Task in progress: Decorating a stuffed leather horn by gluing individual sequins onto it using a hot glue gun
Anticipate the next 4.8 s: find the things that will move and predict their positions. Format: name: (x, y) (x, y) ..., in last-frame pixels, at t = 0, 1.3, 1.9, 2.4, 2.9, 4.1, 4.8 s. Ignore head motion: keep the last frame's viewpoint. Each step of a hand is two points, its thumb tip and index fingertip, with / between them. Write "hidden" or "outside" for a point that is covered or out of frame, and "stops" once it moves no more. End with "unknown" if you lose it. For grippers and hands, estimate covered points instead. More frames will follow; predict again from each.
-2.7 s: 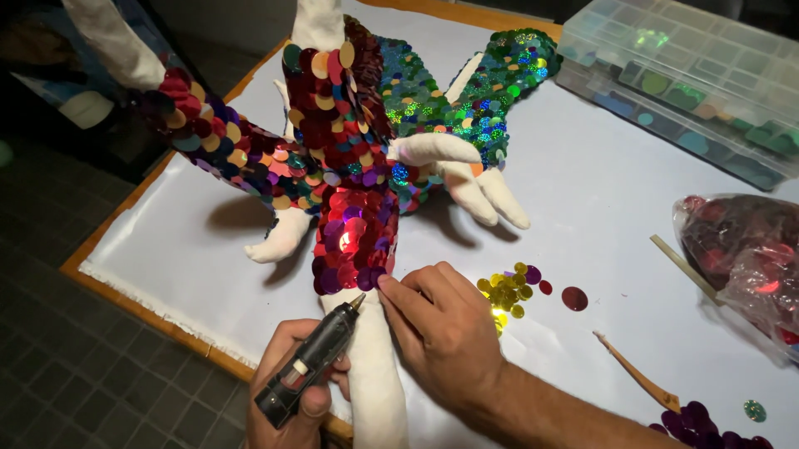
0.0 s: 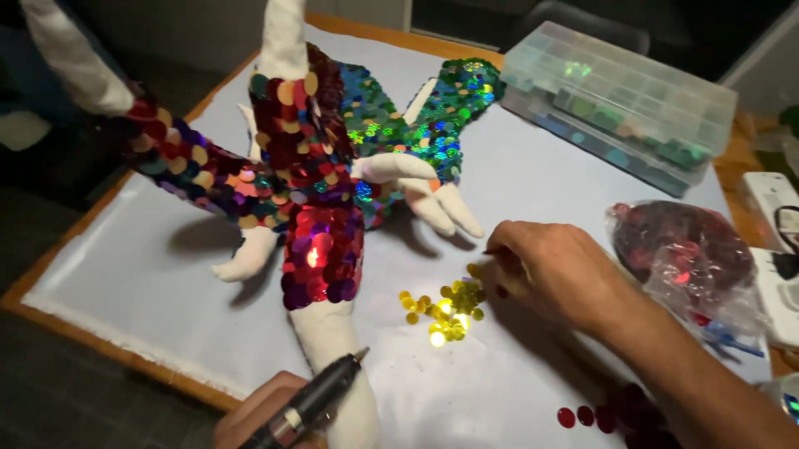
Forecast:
black hot glue gun: (307, 407) (257, 370) (244, 417) (237, 422) (250, 411) (263, 389) (256, 400)
plastic bag of red sequins: (684, 264) (678, 243) (656, 218) hidden hidden (664, 237) (664, 237)
bunch of red sequins: hidden hidden hidden hidden hidden (609, 262) (434, 369)
left hand: (305, 416)/(331, 414) (288, 376)/(296, 374) (259, 423)/(286, 420) (246, 441)/(280, 416) (262, 421)/(287, 424) (277, 399)/(293, 396) (253, 396)/(291, 405)
right hand: (500, 270)/(492, 258) (707, 277)/(743, 270) (663, 244)/(665, 232) unknown

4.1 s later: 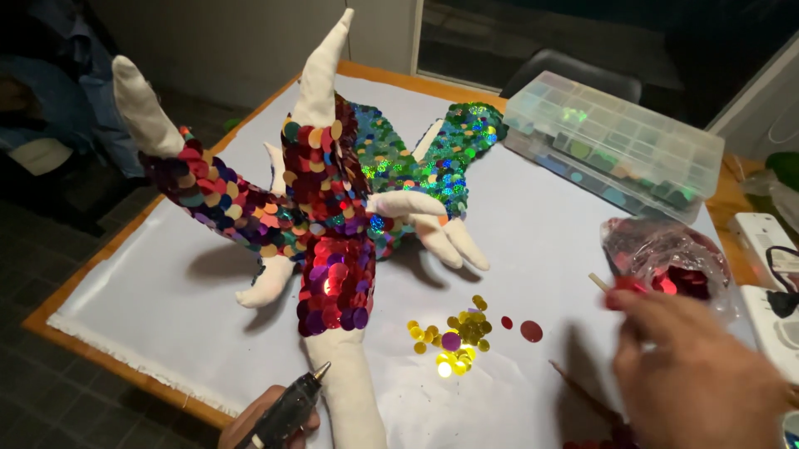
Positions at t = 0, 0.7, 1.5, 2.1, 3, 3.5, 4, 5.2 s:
black hot glue gun: (282, 414) (278, 425) (275, 428) (257, 432) (320, 436) outside outside outside
bunch of red sequins: (623, 293) (467, 392) (458, 397) (498, 383) stops
red sequin: hidden hidden hidden (478, 380) (420, 395) (384, 405) (391, 388) (398, 366)
left hand: (296, 425)/(310, 423) (276, 419)/(310, 431) (268, 430)/(311, 423) (291, 446)/(305, 421) (359, 440)/(347, 431) outside/(333, 446) outside outside
right hand: (632, 323)/(615, 293) (486, 397)/(459, 371) (481, 392)/(487, 389) (480, 377)/(478, 384) (371, 448)/(366, 436) (392, 413)/(377, 387) (401, 388)/(396, 391) (411, 362)/(404, 376)

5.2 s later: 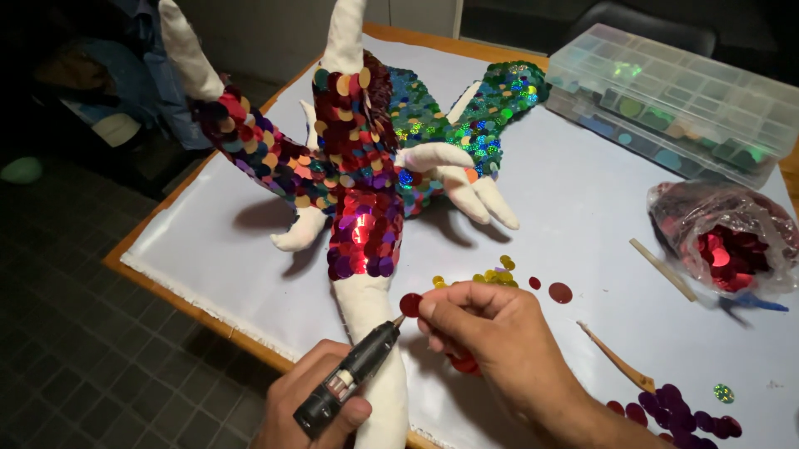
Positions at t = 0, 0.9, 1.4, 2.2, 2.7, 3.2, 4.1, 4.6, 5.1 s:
black hot glue gun: (348, 378) (322, 340) (317, 339) (310, 337) (317, 338) (313, 343) (306, 369) (303, 372) (314, 366)
red sequin: (411, 304) (397, 268) (391, 270) (393, 269) (392, 271) (395, 270) hidden hidden hidden
red sequin: hidden hidden hidden hidden hidden hidden (523, 334) (517, 328) (454, 320)
left hand: (363, 402)/(366, 378) (354, 359)/(346, 335) (349, 356)/(343, 329) (342, 354)/(336, 338) (348, 359)/(345, 341) (348, 351)/(344, 351) (320, 387)/(329, 371) (322, 385)/(327, 383) (342, 377)/(340, 366)
right hand: (423, 301)/(417, 314) (396, 276)/(392, 278) (415, 288)/(387, 274) (433, 297)/(389, 273) (441, 312)/(387, 275) (437, 300)/(391, 271) (529, 338)/(517, 328) (522, 328)/(512, 321) (457, 319)/(456, 321)

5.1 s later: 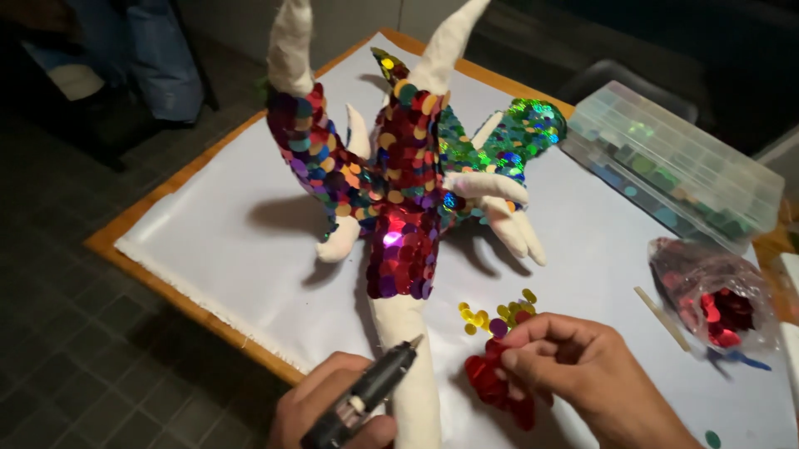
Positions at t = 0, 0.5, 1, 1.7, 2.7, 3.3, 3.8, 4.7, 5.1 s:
black hot glue gun: (362, 395) (353, 373) (345, 362) (342, 366) (349, 405) (346, 404) (300, 388) stops
red sequin: (498, 355) (409, 380) (407, 375) (408, 378) (408, 335) (406, 331) (370, 311) (365, 304) (372, 302)
left hand: (396, 412)/(387, 397) (406, 384)/(391, 380) (402, 375)/(389, 375) (401, 380)/(388, 379) (369, 438)/(369, 398) (370, 426)/(361, 403) (307, 414)/(325, 392) (303, 410)/(322, 384) (306, 406)/(329, 383)
right hand: (503, 356)/(500, 357) (432, 382)/(419, 371) (418, 381)/(416, 391) (414, 387)/(416, 386) (417, 348)/(416, 347) (417, 338)/(413, 339) (380, 330)/(380, 320) (398, 335)/(370, 303) (441, 340)/(422, 289)

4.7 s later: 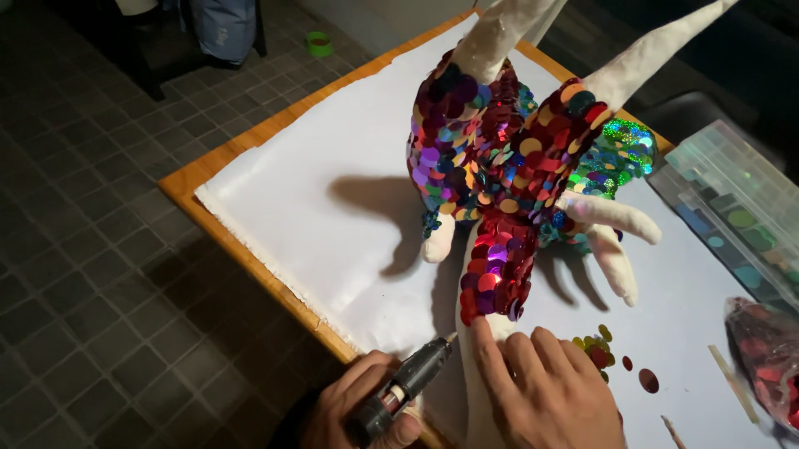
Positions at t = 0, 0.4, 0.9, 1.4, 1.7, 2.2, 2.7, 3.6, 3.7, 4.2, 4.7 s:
black hot glue gun: (398, 390) (413, 399) (411, 394) (452, 411) (451, 421) (477, 442) (488, 440) (475, 433) (467, 428) (430, 409) (429, 409)
red sequin: hidden hidden hidden hidden (622, 411) (543, 366) (525, 356) (518, 345) (517, 336) (498, 318) (488, 314)
left hand: (419, 426)/(408, 389) (433, 428)/(425, 393) (419, 425)/(438, 405) (486, 447)/(462, 422) outside/(461, 424) outside/(483, 436) outside/(488, 426) outside/(471, 420) outside/(463, 420) outside/(436, 404) (462, 447)/(435, 399)
right hand: (504, 358)/(476, 316) (562, 378)/(556, 321) (625, 435)/(618, 411) (623, 416)/(611, 400) (632, 416)/(631, 407) (576, 381)/(556, 366) (555, 368)/(539, 377) (546, 358)/(534, 368) (546, 346)/(536, 357) (516, 355)/(517, 333) (492, 370)/(501, 326)

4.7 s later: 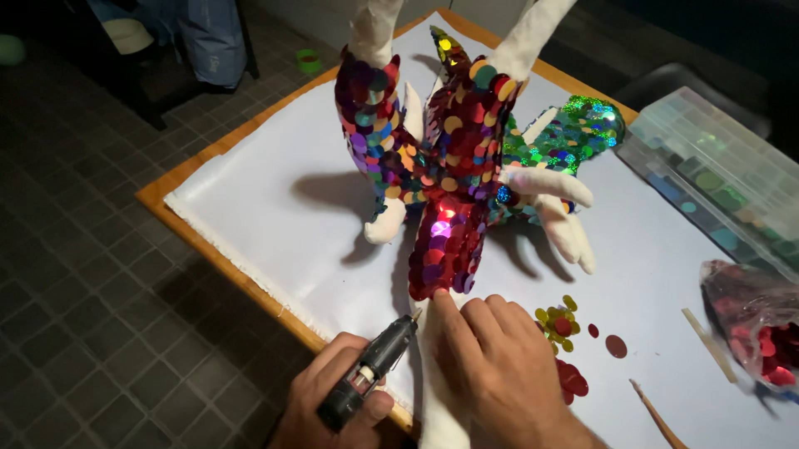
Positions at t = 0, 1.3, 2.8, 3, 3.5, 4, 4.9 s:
black hot glue gun: (367, 372) (377, 370) (417, 390) (415, 389) (430, 371) (384, 346) (438, 412)
red sequin: hidden hidden (587, 361) (587, 359) (531, 368) (457, 371) (483, 338)
left hand: (387, 399)/(382, 367) (401, 399)/(398, 370) (451, 412)/(438, 386) (451, 415)/(437, 392) (474, 401)/(454, 365) (442, 368)/(433, 360) outside/(449, 413)
right hand: (436, 336)/(439, 293) (483, 332)/(475, 298) (600, 362)/(590, 367) (589, 360)/(592, 365) (541, 368)/(538, 364) (479, 391)/(470, 378) (497, 343)/(487, 344)

